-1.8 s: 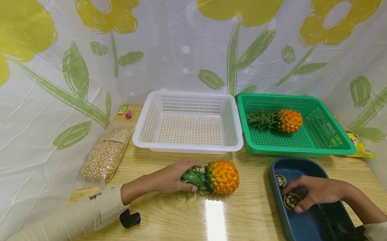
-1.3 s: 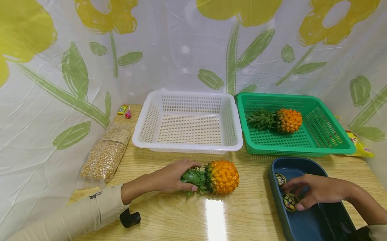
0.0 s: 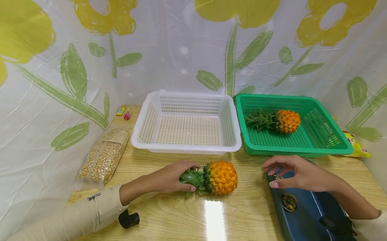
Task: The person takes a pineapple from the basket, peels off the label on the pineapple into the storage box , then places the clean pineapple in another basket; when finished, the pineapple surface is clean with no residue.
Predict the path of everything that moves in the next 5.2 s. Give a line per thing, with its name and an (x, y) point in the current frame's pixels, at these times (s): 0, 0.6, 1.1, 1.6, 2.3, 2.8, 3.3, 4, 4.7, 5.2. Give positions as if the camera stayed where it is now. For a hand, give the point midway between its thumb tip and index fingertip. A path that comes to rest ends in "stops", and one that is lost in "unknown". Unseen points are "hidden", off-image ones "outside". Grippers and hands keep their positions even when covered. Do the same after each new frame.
orange pineapple with green crown: (214, 178) (214, 178) (214, 179) (214, 178) (213, 178) (213, 178) (213, 179) (214, 181) (220, 185) (226, 180)
left hand: (194, 176) (194, 176) (194, 176) (194, 176) (194, 175) (194, 175) (194, 175) (195, 178) (193, 173) (187, 160)
right hand: (261, 174) (238, 168) (222, 166) (213, 167) (205, 168) (204, 171) (205, 173) (207, 176) (214, 179) (222, 174)

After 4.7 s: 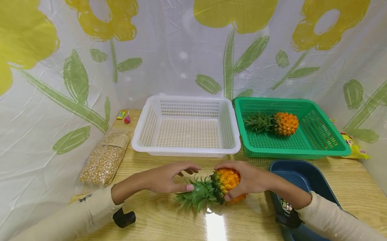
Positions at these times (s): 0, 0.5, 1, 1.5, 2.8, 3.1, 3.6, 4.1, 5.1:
orange pineapple with green crown: (220, 187) (226, 182) (238, 174) (253, 158) (273, 138) (279, 134) (289, 129) (294, 126) (288, 130)
left hand: (193, 176) (187, 162) (181, 151) (178, 146) (176, 152) stops
right hand: (214, 181) (222, 176) (234, 167) (247, 153) (267, 134) (271, 131) (280, 125) (285, 121) (280, 123)

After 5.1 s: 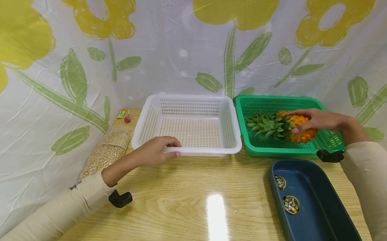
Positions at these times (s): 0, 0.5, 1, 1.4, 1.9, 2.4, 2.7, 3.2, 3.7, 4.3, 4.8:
orange pineapple with green crown: (291, 129) (290, 130) (290, 131) (292, 136) (292, 137) (290, 137) stops
right hand: (283, 122) (282, 124) (281, 123) (282, 129) (282, 130) (280, 130) (280, 127) (280, 130) (282, 132) (282, 130) (283, 127)

